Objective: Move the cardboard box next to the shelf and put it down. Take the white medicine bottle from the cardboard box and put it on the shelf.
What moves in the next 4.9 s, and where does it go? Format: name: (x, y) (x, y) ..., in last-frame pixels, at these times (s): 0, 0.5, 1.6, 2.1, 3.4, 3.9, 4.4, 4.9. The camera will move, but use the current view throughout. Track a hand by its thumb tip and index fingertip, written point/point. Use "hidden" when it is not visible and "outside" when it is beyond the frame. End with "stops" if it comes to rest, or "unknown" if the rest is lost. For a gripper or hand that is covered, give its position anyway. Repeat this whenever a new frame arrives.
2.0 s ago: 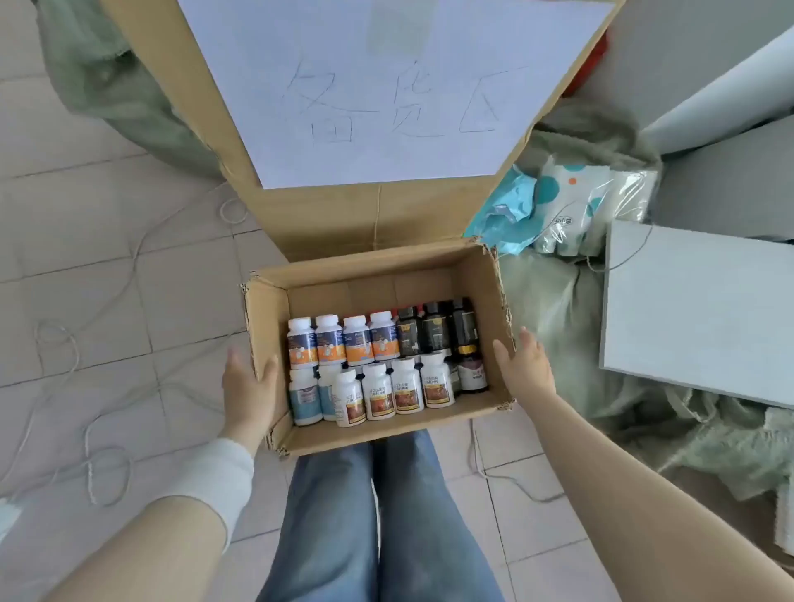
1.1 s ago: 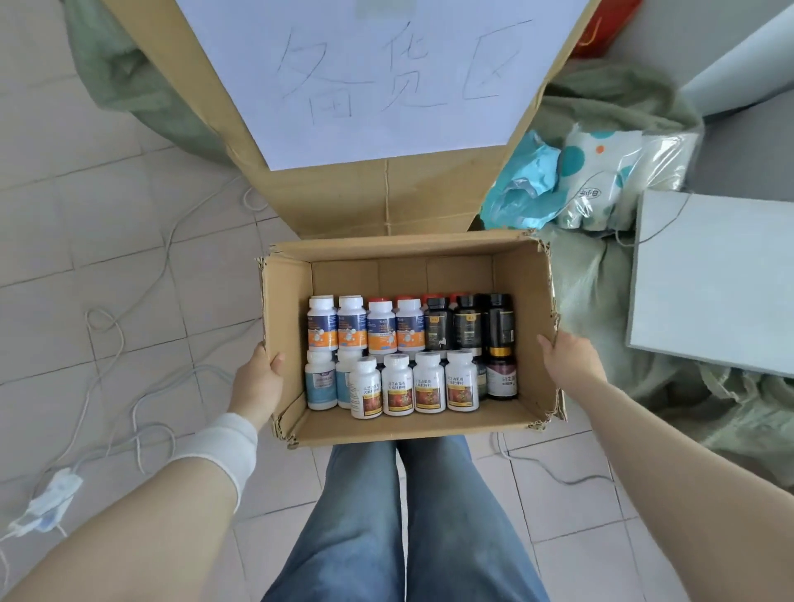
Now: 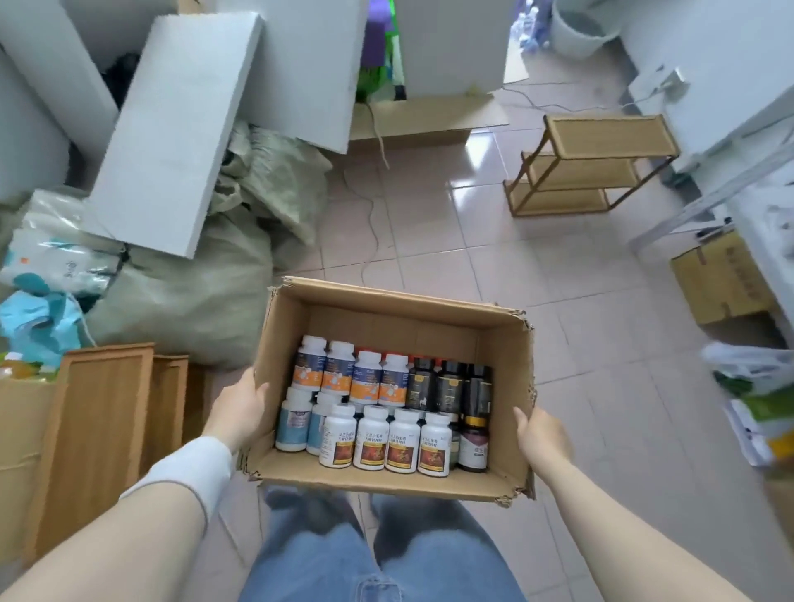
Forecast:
open cardboard box: (391, 390) (590, 343) (729, 148) (699, 95) (659, 83) stops
white medicine bottle with brown label: (434, 446) (600, 411) (732, 199) (715, 134) (689, 100) (675, 119) (690, 106) (763, 56)
white medicine bottle with brown label: (402, 442) (579, 395) (719, 183) (702, 125) (677, 101) (662, 120) (674, 101) (744, 21)
white medicine bottle with brown label: (371, 438) (540, 381) (683, 186) (673, 136) (655, 118) stops
white medicine bottle with brown label: (337, 436) (510, 366) (659, 178) (653, 135) (646, 114) stops
orange and blue medicine bottle: (393, 381) (569, 345) (701, 166) (674, 115) (636, 107) stops
orange and blue medicine bottle: (365, 377) (545, 332) (682, 157) (657, 113) (623, 108) stops
orange and blue medicine bottle: (337, 369) (525, 314) (664, 146) (640, 108) (610, 108) stops
orange and blue medicine bottle: (309, 364) (502, 300) (647, 136) (624, 104) (598, 106) stops
black medicine bottle: (421, 385) (608, 356) (738, 159) (704, 101) (671, 88) stops
black medicine bottle: (449, 389) (631, 371) (755, 169) (719, 105) (677, 94) stops
left hand: (265, 380)/(258, 369) (481, 289)/(472, 283) (649, 111)/(637, 117) (630, 84)/(615, 90) (643, 72)/(624, 68) (660, 110)/(645, 114) (674, 91)/(657, 96) (746, 13)/(734, 15)
right hand: (520, 405)/(531, 415) (704, 402)/(699, 425) outside (767, 110)/(769, 128) (712, 89)/(721, 81) (672, 119)/(674, 125) (689, 104)/(688, 111) (759, 55)/(759, 63)

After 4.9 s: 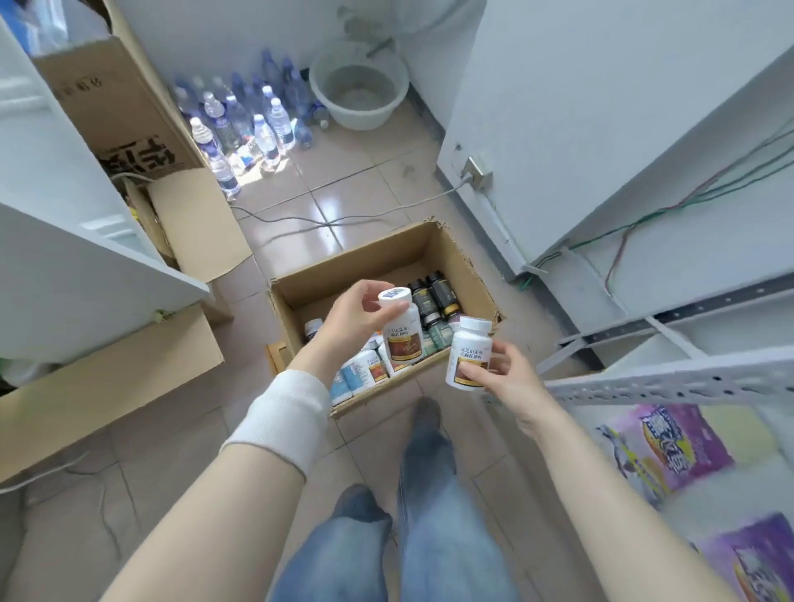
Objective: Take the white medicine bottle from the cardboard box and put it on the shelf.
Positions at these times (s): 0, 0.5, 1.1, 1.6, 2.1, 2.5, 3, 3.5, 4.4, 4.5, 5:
white medicine bottle with brown label: (470, 354) outside hidden hidden hidden outside outside outside stops
white medicine bottle with brown label: (401, 325) (650, 486) hidden hidden outside outside outside outside stops
left hand: (404, 301)/(395, 289) (740, 501)/(717, 438) unknown
right hand: (457, 367)/(476, 345) outside unknown

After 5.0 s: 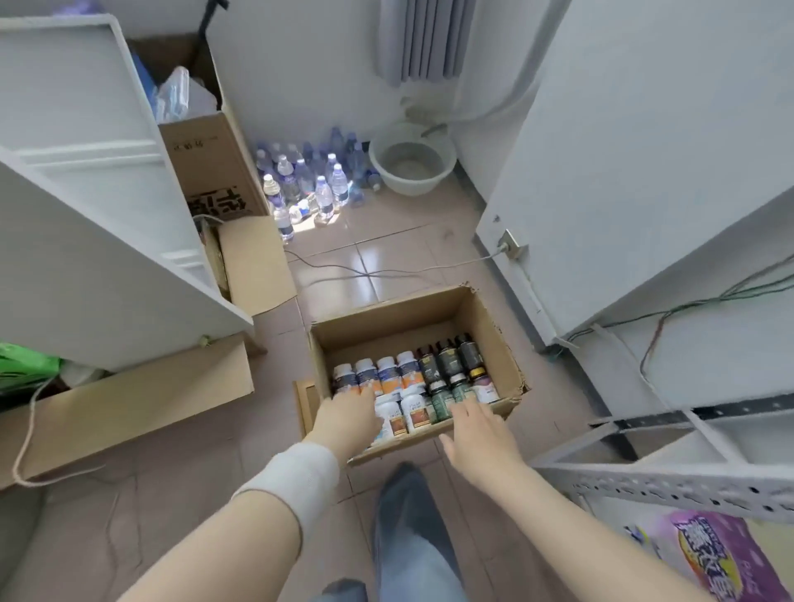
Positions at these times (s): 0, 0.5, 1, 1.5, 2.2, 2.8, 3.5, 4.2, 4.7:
white medicine bottle with brown label: (414, 408) (414, 407) (420, 404) (491, 377) hidden hidden hidden hidden hidden
white medicine bottle with brown label: (390, 417) (390, 417) (390, 410) (421, 357) hidden hidden hidden hidden hidden
left hand: (380, 410)/(370, 391) (389, 394)/(372, 400) (388, 389)/(376, 394) (424, 331)/(419, 329) unknown
right hand: (439, 426)/(449, 400) (411, 411)/(426, 403) (411, 406)/(428, 400) (479, 384)/(493, 370) unknown

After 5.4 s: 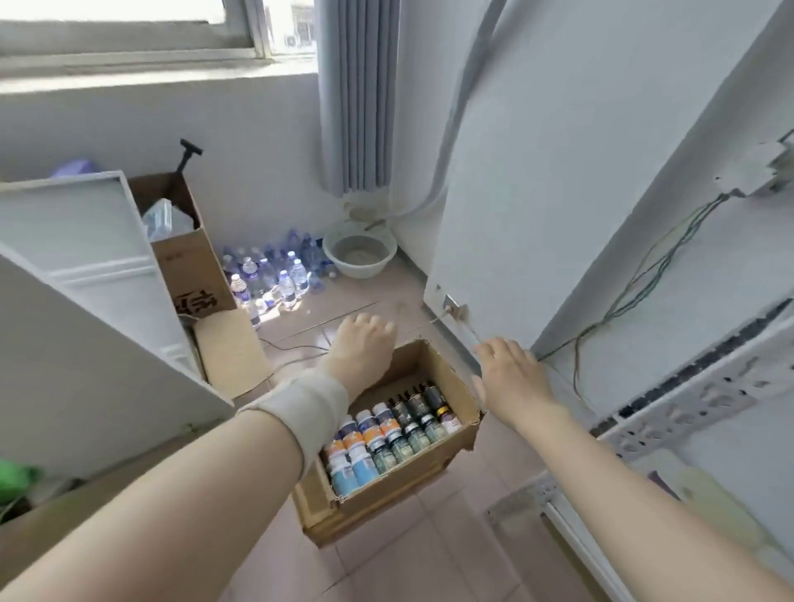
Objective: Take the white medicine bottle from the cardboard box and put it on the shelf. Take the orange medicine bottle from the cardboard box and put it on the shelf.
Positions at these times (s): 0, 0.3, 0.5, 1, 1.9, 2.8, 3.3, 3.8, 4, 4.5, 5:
orange and blue medicine bottle: (387, 421) (387, 421) (387, 421) (385, 421) (407, 393) (694, 584) hidden hidden hidden outside outside
orange and blue medicine bottle: (370, 428) (370, 428) (370, 428) (368, 425) (361, 385) (629, 474) hidden hidden outside outside outside
left hand: (386, 341)/(389, 325) (346, 402)/(347, 395) (354, 430)/(348, 421) (365, 412)/(357, 408) (357, 389)/(351, 376) (644, 423)/(654, 432) unknown
right hand: (470, 367)/(476, 341) (421, 400)/(419, 384) (413, 429)/(413, 415) (376, 418)/(376, 402) (400, 398)/(404, 381) (712, 590)/(652, 546) unknown

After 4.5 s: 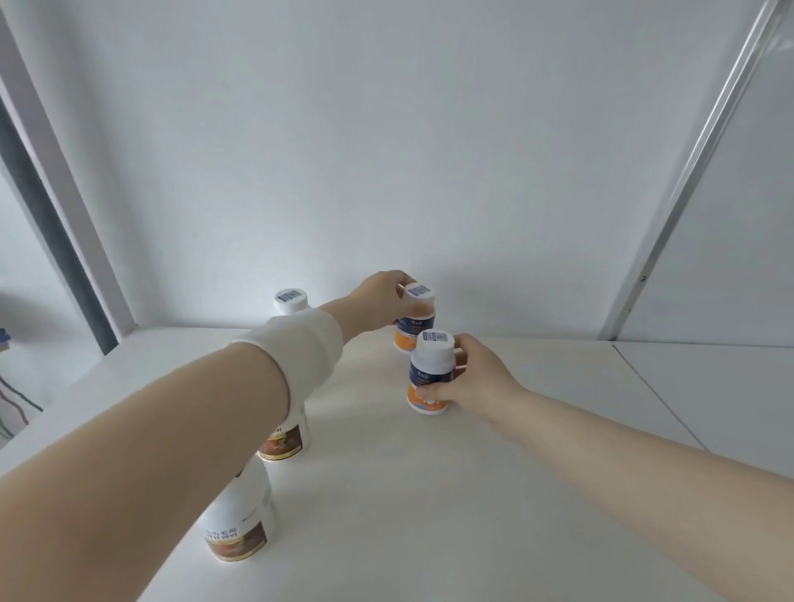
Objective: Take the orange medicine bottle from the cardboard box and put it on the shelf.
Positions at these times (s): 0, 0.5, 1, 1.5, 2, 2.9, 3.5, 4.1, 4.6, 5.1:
orange and blue medicine bottle: (431, 371) (428, 365) (430, 349) stops
left hand: (432, 309)/(421, 295) (435, 319)/(422, 304) (385, 308)/(370, 267) outside unknown
right hand: (414, 390)/(429, 348) (411, 385)/(430, 345) (410, 365)/(435, 313) outside unknown

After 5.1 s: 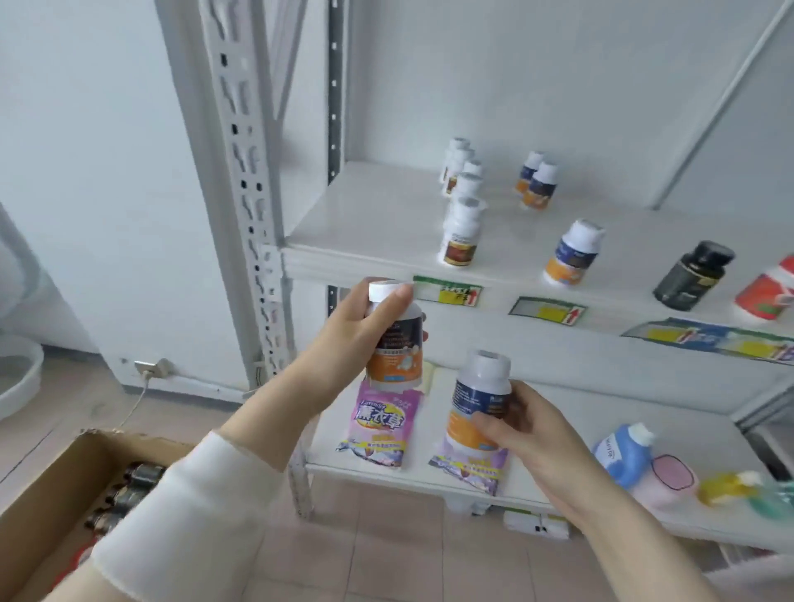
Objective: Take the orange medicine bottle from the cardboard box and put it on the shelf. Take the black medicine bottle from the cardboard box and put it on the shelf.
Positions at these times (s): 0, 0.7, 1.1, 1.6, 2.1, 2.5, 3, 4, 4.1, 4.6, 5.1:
orange and blue medicine bottle: (478, 401) (690, 166) (586, 207) (573, 215) (588, 206) (588, 206) hidden hidden hidden hidden hidden
orange and blue medicine bottle: (395, 336) (590, 161) (561, 193) (556, 201) (574, 189) (574, 189) hidden hidden hidden hidden hidden
black medicine bottle: (119, 511) (119, 511) (119, 511) (119, 511) (119, 511) (119, 511) (119, 511) (119, 511) (116, 516) (92, 528) outside
black medicine bottle: (140, 488) (140, 488) (140, 488) (140, 488) (140, 488) (140, 488) (140, 488) (140, 488) (136, 493) (125, 494) (102, 468)
left hand: (410, 288)/(414, 298) (620, 129)/(600, 132) (578, 188)/(568, 181) (573, 201)/(560, 194) (567, 154)/(557, 127) (460, 192)/(456, 146) outside (96, 511)/(84, 532) (101, 507)/(90, 528) (83, 515)/(77, 530) outside
right hand: (461, 421)/(468, 393) (658, 184)/(674, 158) (565, 229)/(578, 206) (548, 239)/(568, 212) (613, 166)/(623, 153) (515, 209)/(510, 174) (84, 352)/(76, 305) (110, 494)/(103, 474) (115, 496)/(110, 478) (113, 499)/(96, 488) (81, 478)/(84, 457)

